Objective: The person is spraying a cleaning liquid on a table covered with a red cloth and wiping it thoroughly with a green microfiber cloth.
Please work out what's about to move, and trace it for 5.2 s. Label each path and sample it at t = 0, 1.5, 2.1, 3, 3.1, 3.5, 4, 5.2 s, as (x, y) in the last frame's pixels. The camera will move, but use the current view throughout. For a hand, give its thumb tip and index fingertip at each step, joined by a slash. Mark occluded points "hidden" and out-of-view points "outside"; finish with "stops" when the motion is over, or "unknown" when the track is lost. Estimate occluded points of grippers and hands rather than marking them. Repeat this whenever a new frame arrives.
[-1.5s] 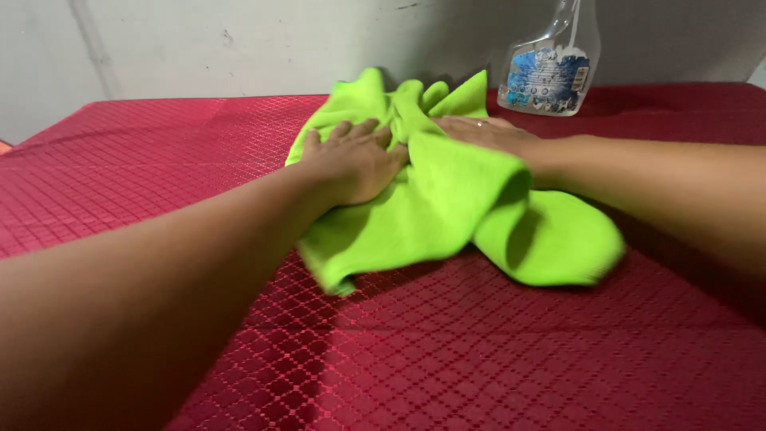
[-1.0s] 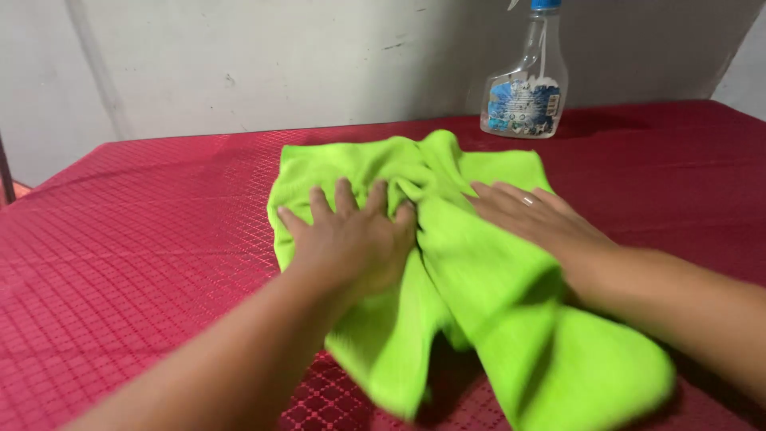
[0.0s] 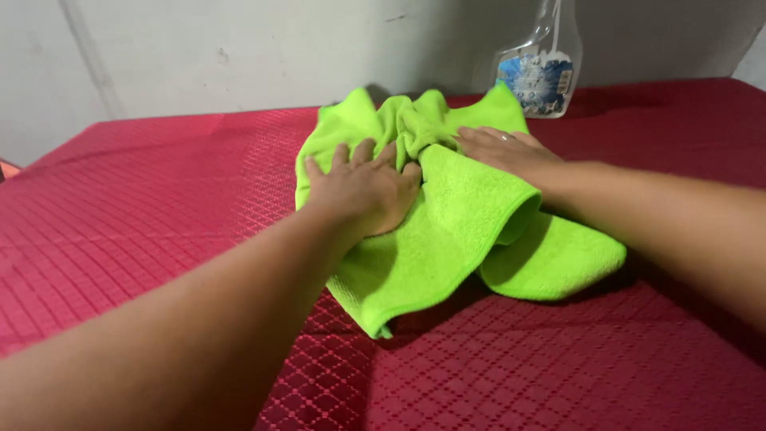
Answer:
green microfiber cloth: (439, 204) (529, 233) (468, 231) (344, 224) (380, 225) (558, 227) (582, 230) (225, 287)
left hand: (414, 168)/(390, 141) (509, 195)/(474, 156) (442, 193)/(416, 163) (316, 187)/(282, 168) (356, 183)/(323, 164) (531, 189)/(492, 159) (555, 201)/(525, 165) (188, 259)/(191, 223)
right hand: (465, 186)/(456, 136) (572, 201)/(582, 167) (495, 188)/(514, 157) (370, 203)/(373, 163) (405, 200)/(406, 160) (592, 191)/(599, 162) (614, 194)/(641, 166) (244, 260)/(254, 210)

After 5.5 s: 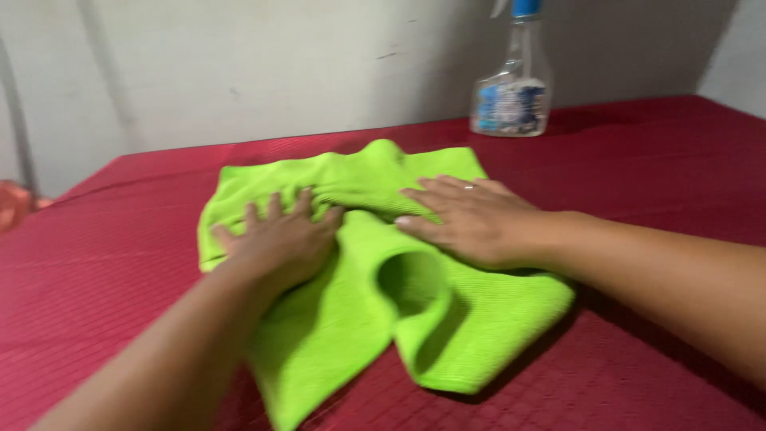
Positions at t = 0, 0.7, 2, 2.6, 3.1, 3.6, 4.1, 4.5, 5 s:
green microfiber cloth: (369, 254) (618, 268) (385, 317) (373, 201) (417, 310) (423, 270) (404, 203) (439, 278) (455, 312)
left hand: (336, 217)/(310, 190) (587, 235)/(544, 195) (352, 274)/(340, 222) (347, 176)/(323, 154) (377, 292)/(364, 246) (398, 231)/(386, 199) (402, 208)/(380, 175) (393, 236)/(357, 202) (422, 283)/(408, 222)
right hand: (404, 227)/(406, 192) (661, 230)/(671, 193) (438, 311)/(410, 234) (393, 215)/(382, 155) (457, 310)/(436, 226) (446, 250)/(428, 190) (402, 189)/(406, 147) (500, 258)/(475, 215) (519, 280)/(500, 217)

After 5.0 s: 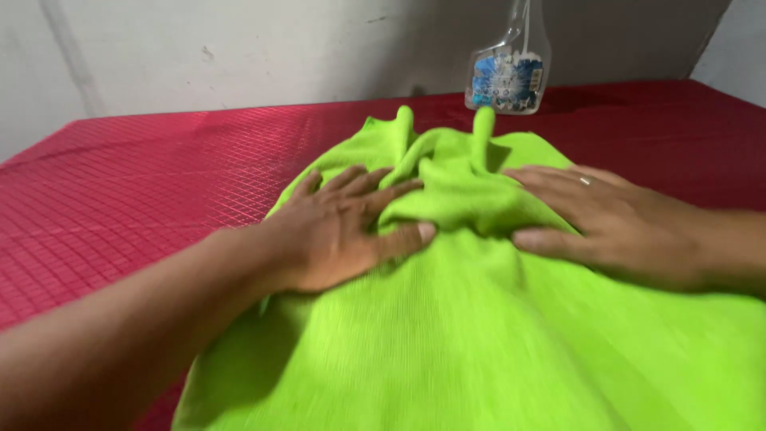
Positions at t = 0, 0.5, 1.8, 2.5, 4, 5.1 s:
green microfiber cloth: (461, 273) (440, 178) (513, 199) (505, 289) (467, 294) (394, 214)
left hand: (431, 237)/(417, 179) (431, 147)/(411, 120) (460, 150)/(434, 118) (445, 251)/(420, 201) (406, 257)/(393, 205) (361, 158)/(337, 139)
right hand: (530, 244)/(512, 181) (452, 159)/(438, 121) (577, 153)/(592, 123) (584, 246)/(574, 197) (521, 266)/(492, 207) (419, 167)/(426, 136)

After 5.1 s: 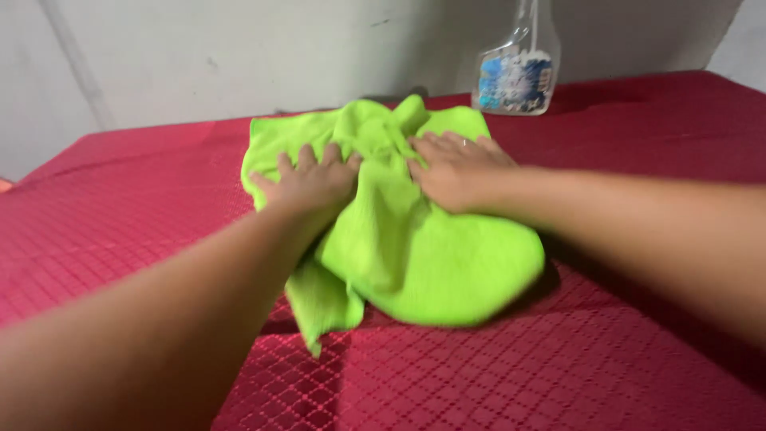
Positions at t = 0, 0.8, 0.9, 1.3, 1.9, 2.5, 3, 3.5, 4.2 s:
green microfiber cloth: (389, 210) (430, 257) (421, 229) (402, 192) (432, 271) (407, 215) (400, 183) (428, 253) (422, 196)
left hand: (356, 158)/(333, 142) (402, 191)/(386, 156) (397, 174)/(382, 142) (374, 150)/(358, 128) (391, 182)/(376, 148) (380, 122)/(367, 115) (359, 100)/(354, 104) (367, 212)/(354, 169) (399, 160)/(375, 128)
right hand: (410, 164)/(416, 135) (448, 196)/(421, 158) (429, 177)/(407, 142) (406, 147)/(406, 123) (478, 226)/(478, 151) (383, 167)/(377, 140) (390, 134)/(398, 95) (480, 210)/(480, 165) (426, 157)/(417, 125)

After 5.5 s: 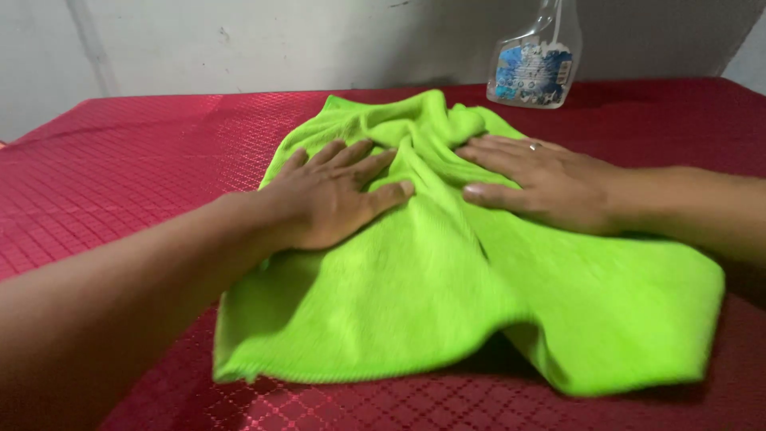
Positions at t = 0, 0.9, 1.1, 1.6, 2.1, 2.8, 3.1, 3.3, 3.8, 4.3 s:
green microfiber cloth: (443, 239) (445, 248) (469, 282) (468, 240) (443, 176) (462, 283) (451, 245) (443, 189) (426, 187) (447, 253)
left hand: (411, 188)/(391, 146) (404, 186)/(372, 153) (440, 232)/(417, 187) (447, 187)/(435, 153) (421, 140)/(407, 116) (429, 256)/(419, 201) (418, 189)/(406, 154) (420, 156)/(410, 128) (406, 147)/(371, 122) (412, 205)/(380, 170)
right hand: (473, 192)/(463, 145) (477, 197)/(478, 157) (539, 250)/(526, 195) (486, 191)/(471, 148) (464, 164)/(450, 116) (534, 266)/(514, 198) (482, 193)/(476, 150) (455, 152)/(445, 118) (449, 187)/(449, 126) (447, 213)/(433, 159)

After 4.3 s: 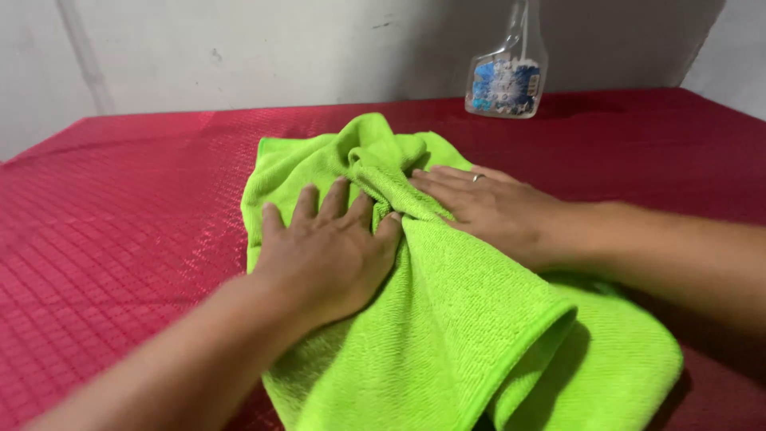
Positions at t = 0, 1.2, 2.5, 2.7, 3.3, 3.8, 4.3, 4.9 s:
green microfiber cloth: (431, 269) (383, 229) (381, 210) (391, 243) (391, 281) (335, 202) (322, 190) (374, 303)
left hand: (393, 222)/(360, 186) (351, 183)/(309, 161) (355, 171)/(330, 141) (354, 197)/(326, 161) (333, 248)/(320, 191) (287, 169)/(275, 137) (285, 158)/(257, 131) (307, 295)/(321, 240)
right hand: (429, 229)/(414, 173) (408, 183)/(419, 152) (399, 173)/(402, 143) (413, 193)/(413, 159) (445, 238)/(422, 184) (358, 171)/(351, 130) (342, 168)/(347, 134) (425, 286)/(399, 212)

